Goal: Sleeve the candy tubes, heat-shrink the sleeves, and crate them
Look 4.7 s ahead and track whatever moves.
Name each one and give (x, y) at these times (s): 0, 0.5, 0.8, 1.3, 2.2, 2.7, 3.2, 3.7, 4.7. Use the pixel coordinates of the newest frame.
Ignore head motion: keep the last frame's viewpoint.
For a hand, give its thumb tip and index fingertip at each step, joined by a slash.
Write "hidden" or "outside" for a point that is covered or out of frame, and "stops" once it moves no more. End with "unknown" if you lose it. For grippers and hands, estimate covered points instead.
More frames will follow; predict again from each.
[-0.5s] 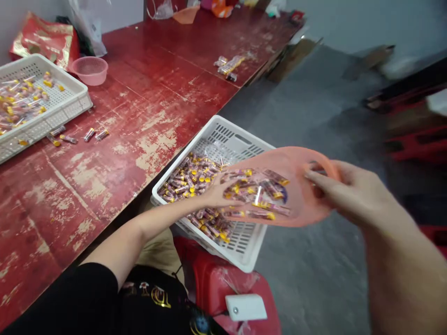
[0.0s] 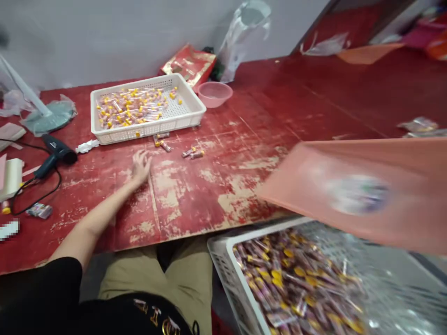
pink plastic scoop: hidden (230, 150) (207, 147) (255, 188) (276, 176) (287, 169) (278, 168) stops
shallow white tray of candy tubes: (147, 109) (147, 109) (147, 109) (147, 109) (147, 109) (147, 109) (147, 109) (147, 118) (157, 129)
left hand: (153, 158)/(152, 152) (160, 135)/(150, 130) (172, 137)/(166, 135) (236, 183)/(230, 162) (324, 291)/(345, 284) (149, 239)/(155, 234) (106, 178)/(106, 167) (120, 139)/(123, 137) (96, 137)/(91, 136)

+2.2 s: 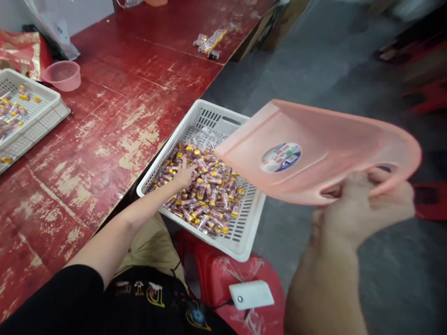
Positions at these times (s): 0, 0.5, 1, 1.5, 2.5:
pink plastic scoop: (146, 131) (150, 122) (145, 125) stops
shallow white tray of candy tubes: (21, 114) (21, 114) (21, 114) outside (24, 156)
left hand: (199, 179)/(203, 167) (70, 256)/(76, 247) outside outside outside

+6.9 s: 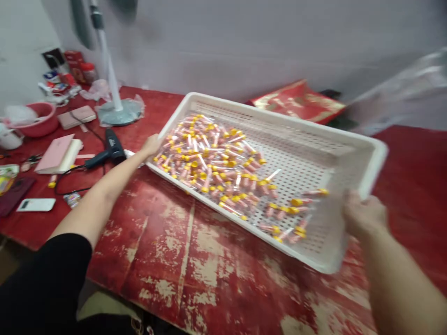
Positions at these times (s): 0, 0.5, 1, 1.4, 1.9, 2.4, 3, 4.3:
shallow white tray of candy tubes: (258, 177) (254, 171) (248, 164) stops
stack of printed shrink sleeves: (73, 198) (73, 198) (75, 208) (81, 246) (104, 262) (146, 268) (153, 294) (148, 275)
left hand: (166, 135)/(161, 141) (79, 234)/(83, 226) (82, 215)/(75, 200) (95, 252)/(78, 225) (112, 276)/(111, 247) (123, 262)/(133, 242) (147, 298)/(147, 280) (151, 262)/(156, 261)

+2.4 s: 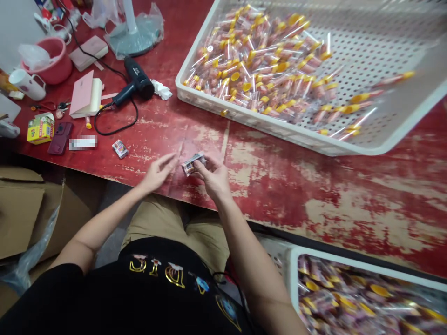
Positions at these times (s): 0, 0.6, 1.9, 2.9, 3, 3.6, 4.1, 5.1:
stack of printed shrink sleeves: (193, 164) (201, 179) (195, 170) (190, 177) (192, 177) (200, 179) (199, 180) (201, 175)
small bundle of printed sleeves: hidden hidden (192, 179) (103, 151) stops
left hand: (173, 161)/(176, 153) (197, 181)/(192, 177) (195, 164)/(198, 165) (94, 147)/(94, 150) unknown
right hand: (194, 161)/(197, 156) (204, 176)/(205, 173) (197, 171)/(196, 166) (195, 172)/(201, 170) (194, 172)/(200, 169) (214, 172)/(211, 169) (202, 180)/(204, 178) (212, 169)/(208, 170)

